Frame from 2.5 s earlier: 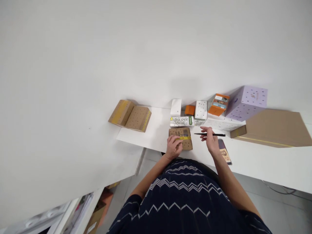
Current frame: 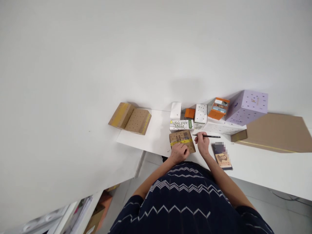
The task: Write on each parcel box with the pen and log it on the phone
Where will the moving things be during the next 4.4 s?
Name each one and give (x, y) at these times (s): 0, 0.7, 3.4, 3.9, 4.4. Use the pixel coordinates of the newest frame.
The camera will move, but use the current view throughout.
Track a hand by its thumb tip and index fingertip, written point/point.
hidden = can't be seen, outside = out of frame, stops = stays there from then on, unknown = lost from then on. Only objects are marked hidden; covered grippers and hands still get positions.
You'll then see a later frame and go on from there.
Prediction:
small cardboard parcel with yellow tape and label: (182, 140) (182, 140) (187, 137) (187, 137) (179, 139)
black pen: (207, 136) (202, 143) stops
smartphone with picture case: (222, 156) (221, 154) (181, 148) (181, 148) (198, 141)
left hand: (187, 149)/(186, 151) (187, 148)/(185, 152) (183, 153)/(182, 157) (181, 153)/(181, 157) (189, 149)/(188, 146)
right hand: (199, 133)/(197, 135) (211, 149)/(218, 145) (184, 141)/(174, 142) (184, 141)/(174, 142) (202, 137)/(190, 136)

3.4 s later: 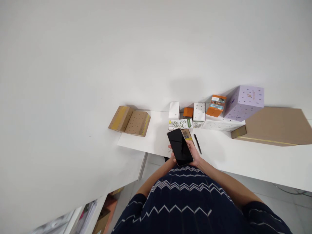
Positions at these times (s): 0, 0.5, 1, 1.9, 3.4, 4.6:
small cardboard parcel with yellow tape and label: (187, 136) (187, 136) (179, 138) (157, 142) (154, 121) (154, 121)
smartphone with picture case: (180, 147) (180, 147) (197, 139) (217, 146) (221, 149) (221, 149)
white Super Meal avocado box: (180, 124) (180, 124) (180, 124) (180, 124) (180, 126) (180, 142)
left hand: (184, 153)/(183, 157) (182, 152)/(182, 156) (190, 148)/(188, 145) (168, 147)/(166, 137) (175, 135)/(174, 126) (167, 135)/(172, 138)
right hand: (184, 140)/(173, 141) (184, 140)/(173, 142) (201, 135)/(189, 134) (214, 150)/(218, 144) (204, 140)/(204, 137) unknown

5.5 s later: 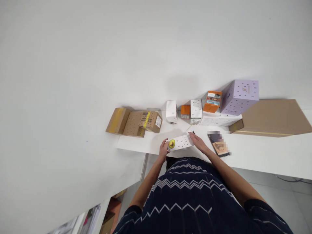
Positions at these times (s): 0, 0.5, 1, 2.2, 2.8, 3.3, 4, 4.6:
black pen: (194, 133) (194, 133) (194, 133) (206, 129) (186, 134) (183, 135) (198, 129) (199, 136)
right hand: (191, 135)/(188, 134) (190, 138)/(189, 141) (191, 137)/(189, 138) (201, 128)/(201, 128) (183, 132)/(182, 134) (181, 134)/(181, 136) (194, 128)/(192, 132) (197, 138)/(199, 140)

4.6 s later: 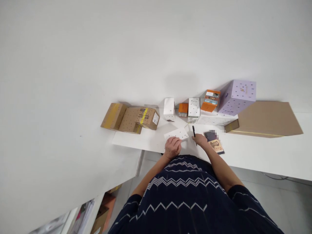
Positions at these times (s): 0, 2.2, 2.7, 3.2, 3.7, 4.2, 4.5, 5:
smartphone with picture case: (214, 142) (180, 145) (180, 145) (187, 141) (213, 142) (211, 138) (211, 138) (214, 141)
white Super Meal avocado box: (176, 135) (185, 135) (184, 135) (178, 137) (171, 139) (139, 135) (139, 130) (139, 132)
left hand: (179, 144)/(182, 140) (174, 140)/(177, 147) (170, 137)/(176, 147) unknown
right hand: (193, 137)/(194, 138) (183, 137)/(173, 142) (183, 137)/(173, 142) (191, 134)/(180, 137) (209, 143)/(215, 140) (208, 141)/(215, 135) (209, 140)/(215, 136) (199, 141)/(199, 137)

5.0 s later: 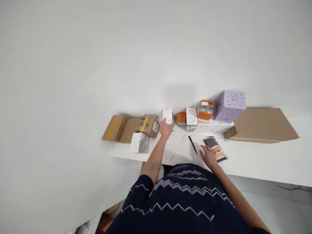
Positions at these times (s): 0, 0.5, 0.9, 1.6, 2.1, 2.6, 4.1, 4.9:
plain white box: (168, 117) (175, 144) (176, 145) (175, 145) (172, 140) (176, 146) (175, 142) (177, 144)
left hand: (173, 124)/(165, 118) (167, 153)/(168, 140) (169, 144)/(165, 138) (169, 142)/(168, 140) (166, 145)/(166, 144) (171, 155)/(168, 146) (172, 151)/(165, 144) (173, 152)/(164, 142)
right hand: (201, 150)/(200, 146) (194, 147)/(193, 145) (182, 139)/(183, 137) (182, 138)/(181, 137) (182, 141)/(179, 138) (185, 143)/(186, 141) (187, 147)/(185, 141) (195, 146)/(196, 147)

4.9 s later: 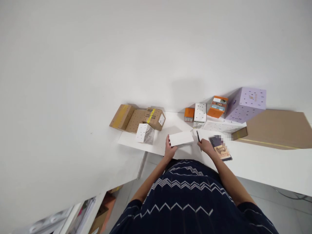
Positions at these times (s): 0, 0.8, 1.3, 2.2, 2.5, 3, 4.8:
black pen: (199, 140) (186, 136) (184, 137) (205, 132) (200, 143) stops
smartphone with picture case: (221, 148) (221, 148) (221, 148) (221, 148) (221, 148) (218, 145) (184, 149)
plain white box: (181, 138) (176, 140) (175, 140) (180, 139) (181, 139) (181, 138) hidden
left hand: (177, 146)/(168, 135) (182, 150)/(186, 147) stops
right hand: (199, 143)/(199, 144) (180, 137)/(179, 137) (179, 137)/(178, 139) (198, 130)/(196, 133) (199, 145)/(200, 146) (210, 145)/(220, 142) (187, 141)/(177, 144)

